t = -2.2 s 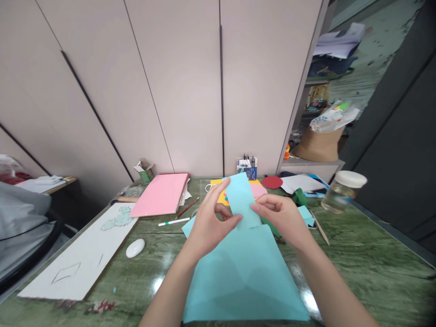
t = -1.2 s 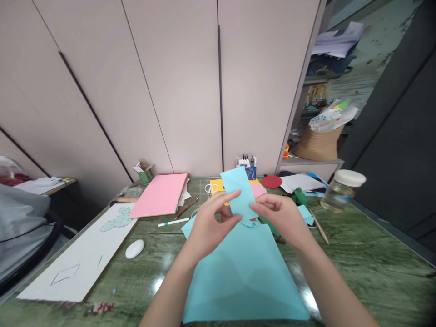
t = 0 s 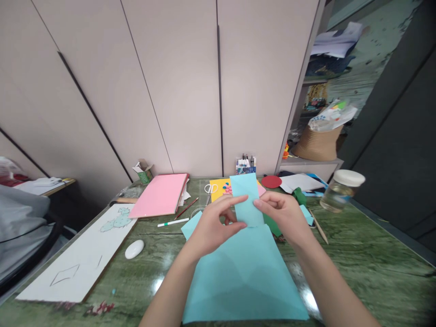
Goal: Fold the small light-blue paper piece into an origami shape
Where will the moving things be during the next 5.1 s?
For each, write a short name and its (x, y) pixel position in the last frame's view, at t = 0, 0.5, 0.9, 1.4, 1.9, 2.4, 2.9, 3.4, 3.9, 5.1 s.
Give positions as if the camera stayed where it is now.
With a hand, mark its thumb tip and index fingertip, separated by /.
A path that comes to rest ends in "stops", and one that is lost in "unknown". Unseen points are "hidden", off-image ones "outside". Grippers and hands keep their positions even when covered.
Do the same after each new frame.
small light-blue paper piece: (247, 200) (248, 206) (251, 212) (255, 220) (254, 220) (249, 214) (244, 207) (243, 205) (241, 207) (225, 216)
left hand: (244, 224)/(248, 198) (245, 230)/(248, 197) (245, 237)/(252, 199) (246, 248)/(256, 203) (245, 251)/(252, 200) (243, 244)/(244, 193) (239, 235)/(236, 187) (238, 227)/(236, 186) (238, 216)/(223, 176) (225, 202)/(218, 188)
right hand: (255, 201)/(261, 210) (257, 198)/(261, 208) (260, 198)/(267, 209) (266, 195)/(272, 208) (268, 193)/(271, 219) (257, 201)/(266, 221) (248, 205)/(263, 222) (250, 202)/(261, 215) (247, 206)/(257, 215) (246, 221)/(250, 230)

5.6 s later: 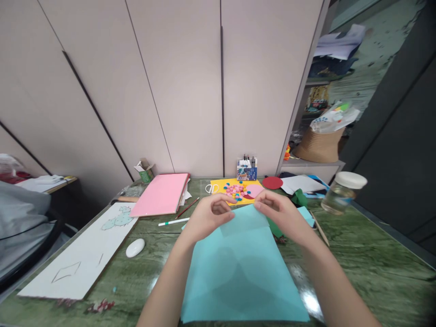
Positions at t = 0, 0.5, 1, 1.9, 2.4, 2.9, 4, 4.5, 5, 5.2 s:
small light-blue paper piece: (244, 221) (243, 226) (249, 223) (251, 217) (243, 220) (242, 225) (243, 228) (243, 230) (248, 228) (248, 228)
left hand: (237, 215)/(236, 205) (242, 216)/(241, 208) (234, 214)/(233, 204) (241, 213)/(237, 209) (239, 216)/(242, 218) (231, 218)/(233, 223) (237, 222)/(241, 224) (229, 225)/(234, 228) (220, 220)/(223, 223) (221, 221)/(223, 225)
right hand: (254, 204)/(258, 210) (247, 213)/(248, 217) (254, 209)/(256, 214) (258, 204)/(260, 207) (247, 214)/(245, 217) (258, 218)/(260, 225) (247, 221)/(248, 225) (252, 222)/(256, 228) (256, 218)/(259, 224) (257, 218)/(259, 224)

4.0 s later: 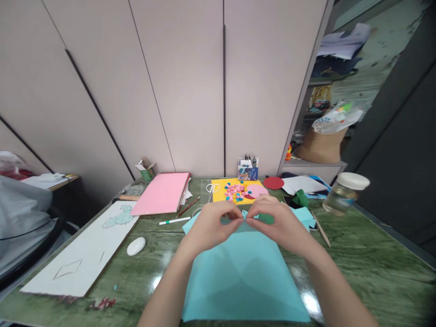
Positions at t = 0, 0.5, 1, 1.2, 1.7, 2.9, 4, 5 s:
small light-blue paper piece: (245, 227) (245, 229) (250, 227) (250, 228) (242, 231) (243, 235) (250, 246) (248, 209)
left hand: (239, 221)/(243, 223) (231, 224)/(236, 228) (222, 219)/(225, 222) (223, 220)/(225, 224) (229, 224)/(233, 228) (231, 224)/(230, 229) (232, 231)/(229, 236) (251, 228)/(247, 187)
right hand: (248, 220)/(250, 224) (254, 221)/(258, 227) (258, 217)/(261, 224) (259, 218)/(261, 224) (247, 222)/(247, 227) (263, 224)/(268, 232) (261, 239)/(274, 250) (256, 201)/(263, 211)

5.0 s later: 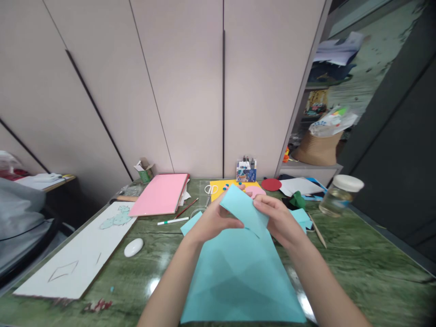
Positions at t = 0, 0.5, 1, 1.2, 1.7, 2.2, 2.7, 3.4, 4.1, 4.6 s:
small light-blue paper piece: (245, 210) (237, 207) (238, 199) (240, 200) (242, 203) (245, 209) (244, 218) stops
left hand: (248, 228)/(245, 188) (240, 224)/(238, 188) (243, 217)/(237, 188) (243, 219)/(237, 188) (231, 215)/(238, 195) (226, 211)/(234, 199) (218, 216)/(235, 217) (260, 235)/(256, 201) (245, 208)/(234, 185) (245, 213)/(249, 205)
right hand: (253, 202)/(260, 212) (249, 199)/(244, 208) (244, 211)/(247, 191) (248, 208)/(251, 188) (262, 200)/(266, 179) (262, 201)/(261, 198) (268, 205)/(261, 212) (261, 205)/(252, 208) (256, 203)/(260, 185) (250, 210)/(256, 187)

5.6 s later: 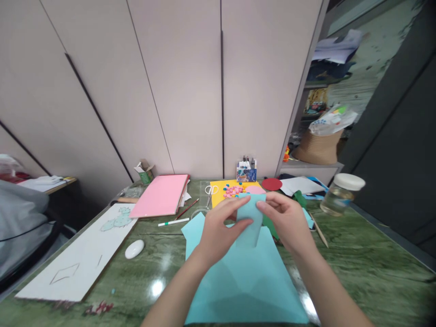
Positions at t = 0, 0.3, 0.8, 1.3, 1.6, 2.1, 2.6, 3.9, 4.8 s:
small light-blue paper piece: (249, 220) (250, 221) (252, 223) (254, 225) (255, 227) (253, 226) (255, 226) (250, 222) (246, 218)
left hand: (251, 221)/(252, 199) (252, 222)/(252, 200) (254, 225)/(255, 201) (255, 228)/(256, 201) (257, 230)/(257, 202) (254, 229)/(254, 200) (254, 228)/(259, 202) (249, 224)/(247, 193) (244, 220)/(243, 191)
right hand: (257, 203)/(255, 202) (257, 203)/(258, 204) (262, 202)/(261, 204) (265, 201)/(263, 203) (266, 201)/(265, 206) (263, 199)/(262, 204) (269, 205)/(268, 205) (257, 203)/(263, 214) (252, 206)/(259, 215)

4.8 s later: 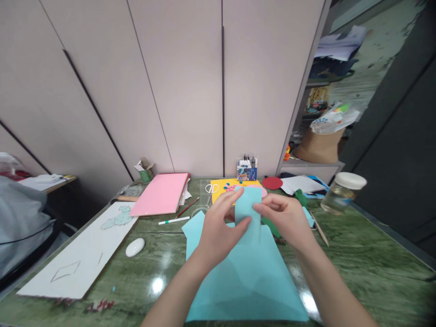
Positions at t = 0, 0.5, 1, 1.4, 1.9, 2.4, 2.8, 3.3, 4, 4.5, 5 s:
small light-blue paper piece: (248, 217) (246, 215) (245, 213) (245, 211) (243, 209) (242, 205) (242, 203) (242, 203) (246, 206) (249, 203) (247, 200)
left hand: (246, 219)/(244, 190) (244, 217)/(241, 188) (245, 215)/(239, 186) (243, 214)/(239, 185) (242, 212)/(236, 184) (245, 215)/(235, 179) (246, 216)/(232, 178) (241, 211)/(241, 187) (245, 220)/(246, 188) (248, 219)/(247, 197) (246, 215)/(246, 193)

